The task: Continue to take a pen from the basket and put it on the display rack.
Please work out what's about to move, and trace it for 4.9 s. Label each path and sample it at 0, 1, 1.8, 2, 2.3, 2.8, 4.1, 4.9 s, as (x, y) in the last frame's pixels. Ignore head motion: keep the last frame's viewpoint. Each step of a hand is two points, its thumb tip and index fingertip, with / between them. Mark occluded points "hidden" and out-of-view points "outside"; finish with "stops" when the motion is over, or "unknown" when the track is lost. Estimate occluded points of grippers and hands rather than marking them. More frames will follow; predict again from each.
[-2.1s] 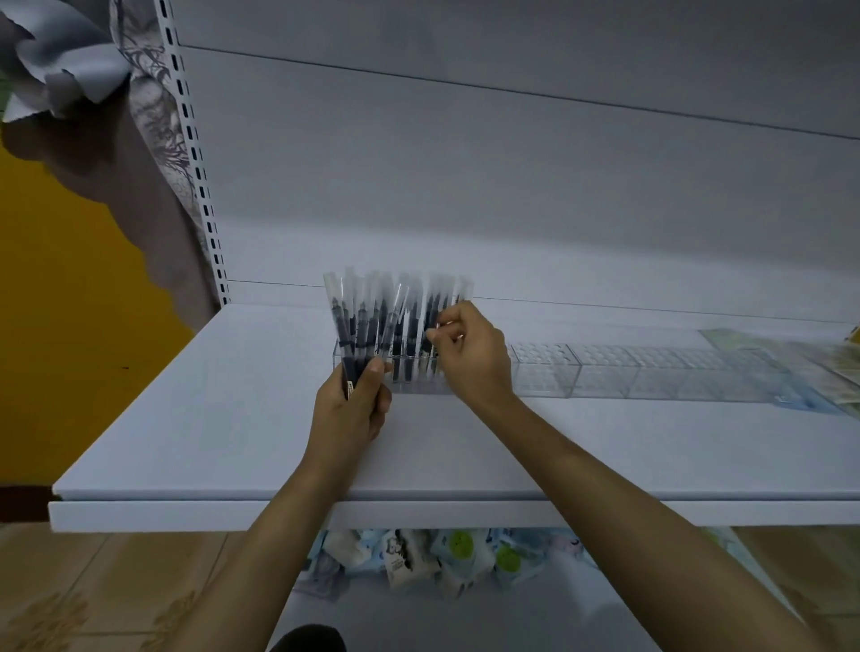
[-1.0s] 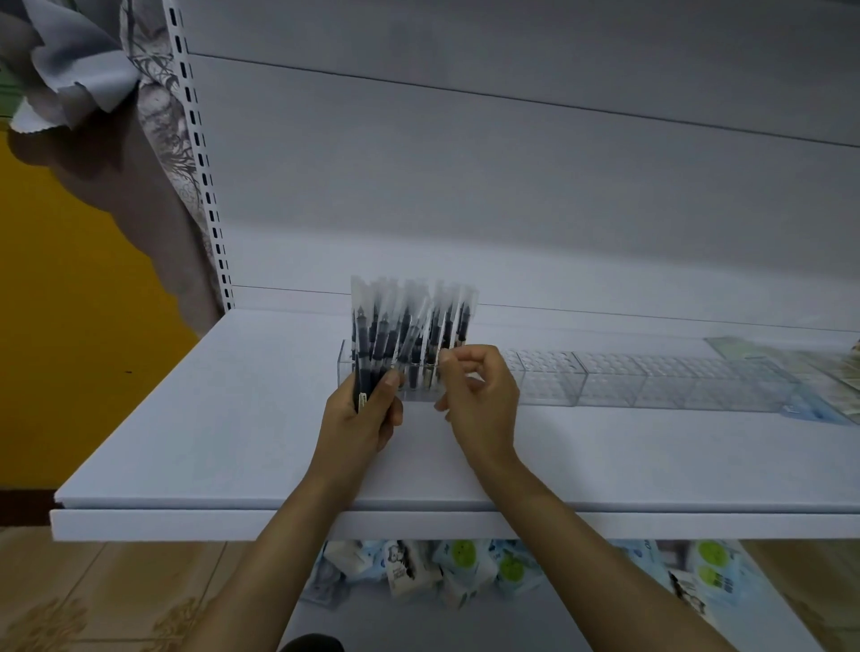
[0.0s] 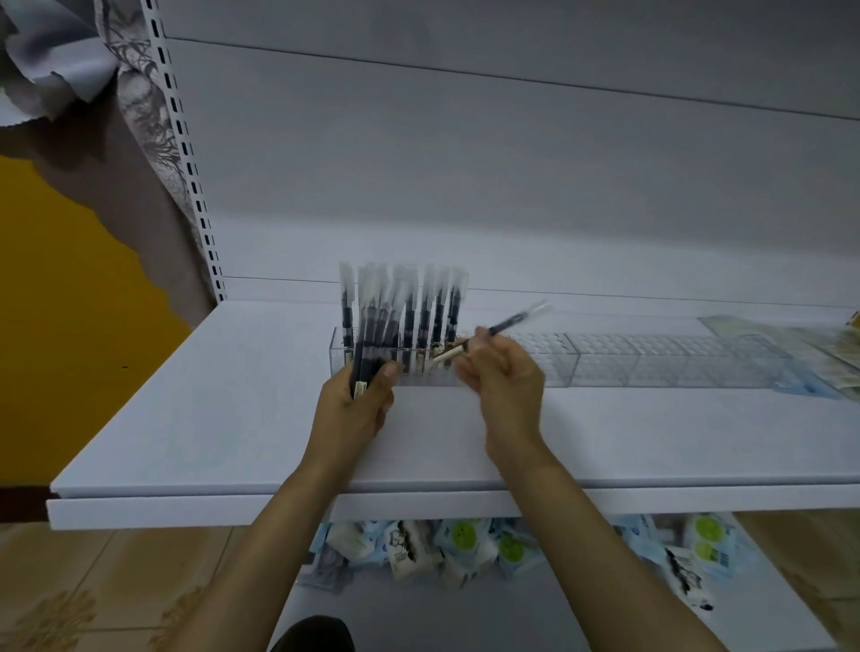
black pen with clear cap: (489, 332) (437, 324) (436, 319) hidden hidden hidden hidden hidden
black pen with clear cap: hidden hidden hidden hidden hidden (419, 334) (454, 325) (454, 325)
left hand: (392, 361)/(399, 376) (378, 354)/(399, 375) (378, 351)/(397, 377) (389, 358)/(402, 368) (402, 371)/(411, 358) (395, 366)/(408, 374) (377, 355)/(397, 378) (378, 356)/(398, 378)
right hand: (470, 340)/(469, 334) (433, 339)/(442, 331) (445, 334)/(447, 327) (388, 348)/(385, 342) (395, 349)/(387, 355) (409, 352)/(408, 356) (451, 329)/(462, 327) (458, 332)/(460, 328)

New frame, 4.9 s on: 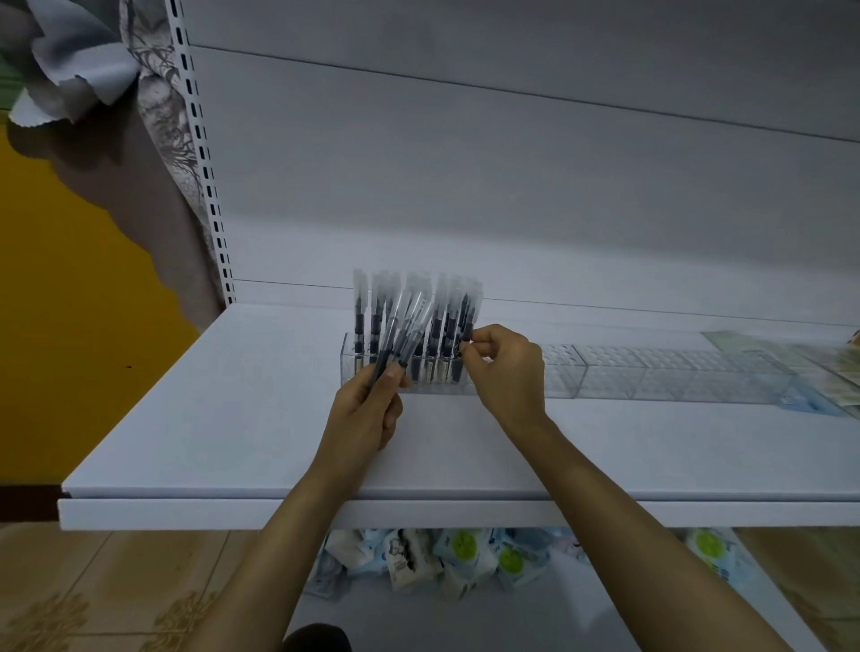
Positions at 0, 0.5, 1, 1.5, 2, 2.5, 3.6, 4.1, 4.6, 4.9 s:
first bunch of black pens: (398, 339) (410, 343) (452, 370) (450, 347) (446, 341) (445, 345) (451, 341) (480, 353) hidden hidden
black pen with clear cap: hidden hidden hidden (517, 294) (482, 310) (480, 314) (474, 322) hidden hidden hidden
black pen with clear cap: hidden hidden hidden hidden hidden hidden hidden hidden (500, 352) (526, 306)
left hand: (392, 362)/(410, 385) (401, 369)/(421, 385) (445, 386)/(459, 393) (452, 364)/(465, 371) (440, 359)/(459, 371) (439, 362)/(459, 376) (442, 361)/(461, 377) (458, 374)/(478, 398) (461, 393)/(467, 381) (450, 386)/(464, 377)
right hand: (469, 340)/(470, 336) (444, 372)/(438, 367) (459, 386)/(454, 387) (526, 289)/(519, 283) (482, 313)/(483, 317) (486, 316)/(478, 314) (483, 323)/(485, 308) (471, 367)/(466, 380) (494, 352)/(487, 339) (532, 309)/(519, 291)

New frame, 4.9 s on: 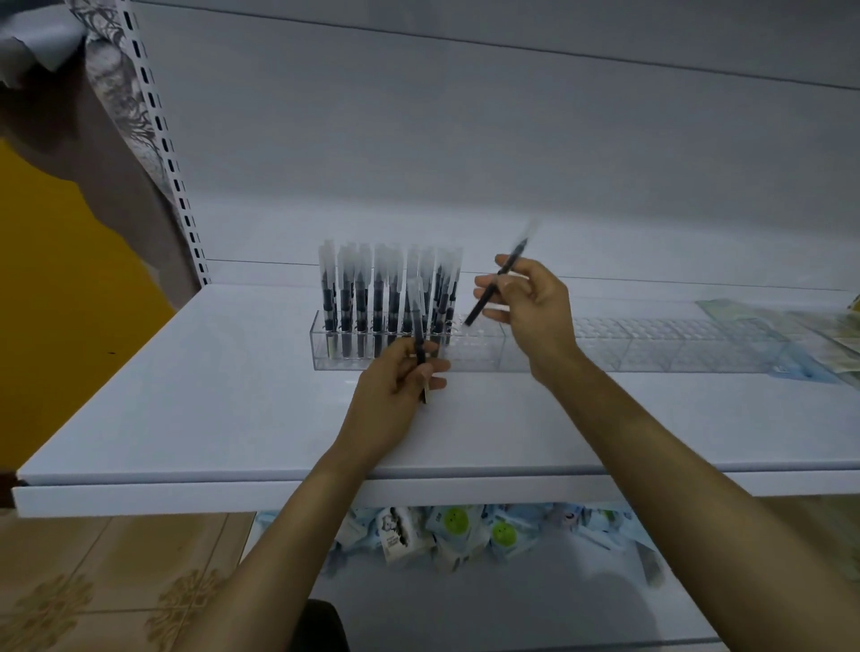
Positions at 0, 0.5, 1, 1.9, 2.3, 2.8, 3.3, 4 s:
black pen with clear cap: (500, 276) (466, 295) stops
black pen with clear cap: (419, 340) (423, 340) (425, 341) (426, 343) (450, 338) (486, 293) (504, 261) (482, 285)
left hand: (423, 362)/(437, 352) (425, 362)/(435, 349) (428, 365)/(437, 349) (431, 364)/(439, 349) (440, 366)/(437, 367) (384, 343)/(401, 330) (353, 364)/(305, 313) (349, 363)/(310, 323)
right hand: (508, 279)/(495, 260) (461, 302)/(466, 300) (453, 305)/(474, 301) (458, 304)/(468, 299) (434, 364)/(435, 360) (473, 303)/(471, 306) (503, 262)/(498, 265) (477, 294)/(483, 299)

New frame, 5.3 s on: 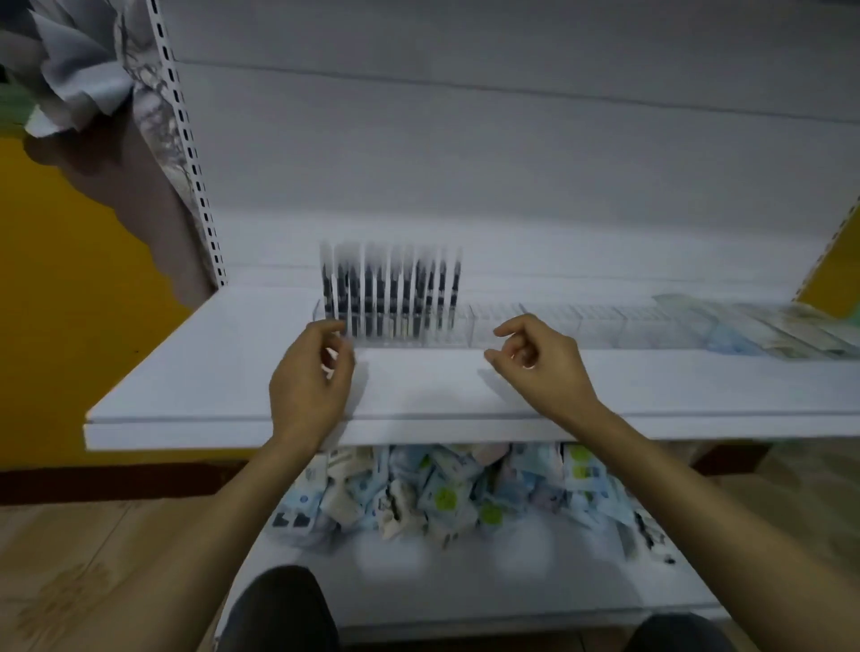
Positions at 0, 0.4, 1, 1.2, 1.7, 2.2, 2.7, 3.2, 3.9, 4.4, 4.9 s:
second bunch of black pens: hidden hidden hidden hidden hidden outside outside outside (555, 562) (535, 415) (465, 314)
left hand: (348, 339)/(343, 322) (427, 574)/(422, 520) outside outside outside outside outside outside (534, 558)/(565, 585) (553, 442)/(533, 462) (471, 341)/(474, 350)
right hand: (489, 353)/(496, 338) (506, 591)/(511, 538) outside outside outside outside outside outside (525, 534)/(524, 561) (532, 427)/(518, 417) (484, 329)/(484, 333)

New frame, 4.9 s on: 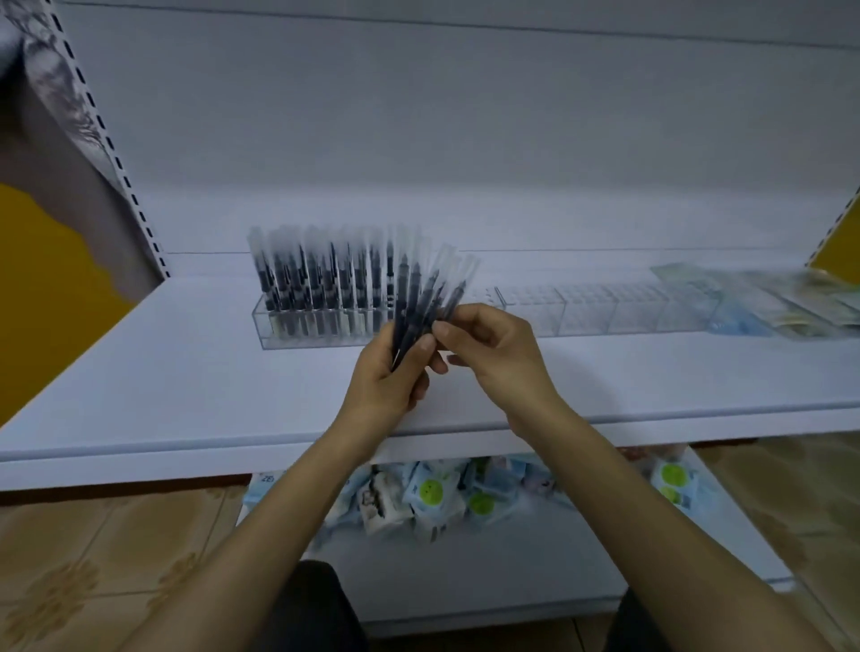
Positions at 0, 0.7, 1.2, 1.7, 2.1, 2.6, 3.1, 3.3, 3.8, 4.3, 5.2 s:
second bunch of black pens: (417, 307) (359, 299) (353, 289) (352, 288) (354, 289) (356, 292) (342, 300) (335, 291) (338, 297) (332, 292) (355, 303)
black pen with clear cap: (451, 301) (432, 233) (428, 253) (421, 264) (424, 264) (408, 247) stops
black pen with clear cap: hidden hidden hidden hidden hidden hidden (391, 279) (437, 231) (399, 242) (390, 276) hidden
left hand: (423, 340)/(430, 348) (364, 318)/(376, 336) (351, 309)/(373, 330) (350, 311)/(372, 329) (353, 309)/(376, 327) (367, 318)/(370, 332) (364, 317)/(370, 331) (352, 311)/(362, 341) (360, 312)/(346, 346) (351, 309)/(351, 338) (382, 328)/(382, 334)
right hand: (438, 325)/(438, 330) (447, 237)/(444, 225) (432, 267)/(435, 261) (428, 281)/(428, 274) (424, 278)/(433, 274) (434, 271)/(445, 250) (382, 301)/(388, 297) (429, 240)/(434, 228) (398, 252)/(404, 241) (393, 284)/(395, 276) (368, 304)/(366, 308)

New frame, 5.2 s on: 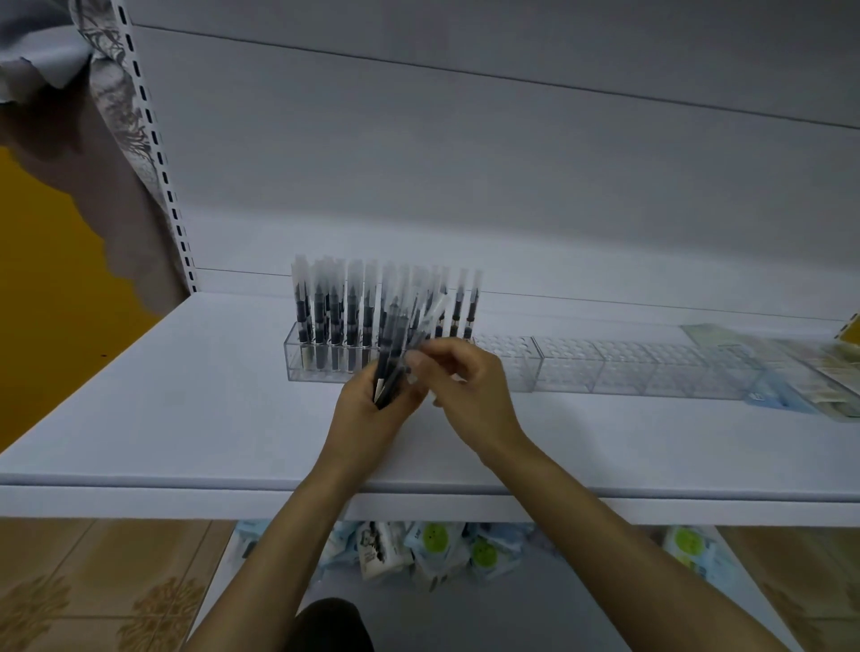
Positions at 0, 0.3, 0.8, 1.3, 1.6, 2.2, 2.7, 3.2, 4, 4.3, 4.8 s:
second bunch of black pens: (398, 347) (397, 336) (399, 342) (400, 336) (399, 334) (401, 333) (425, 353) (411, 361) stops
black pen with clear cap: hidden (435, 328) (439, 326) (463, 292) (443, 318) (443, 320) hidden hidden hidden hidden hidden
black pen with clear cap: hidden hidden hidden hidden hidden hidden hidden (447, 356) (490, 292) (460, 318) (459, 319)
left hand: (423, 376)/(423, 382) (396, 362)/(409, 390) (407, 359)/(420, 380) (392, 362)/(403, 377) (391, 361)/(402, 376) (395, 363)/(407, 374) (419, 379)/(441, 366) (419, 393)/(406, 394) stops
right hand: (413, 350)/(410, 354) (428, 336)/(424, 343) (431, 339)/(426, 332) (460, 294)/(469, 291) (440, 320)/(449, 316) (440, 332)/(456, 317) (415, 354)/(410, 359) (429, 361)/(436, 373) (477, 304)/(477, 299) (447, 323)/(455, 322) (444, 320)/(460, 325)

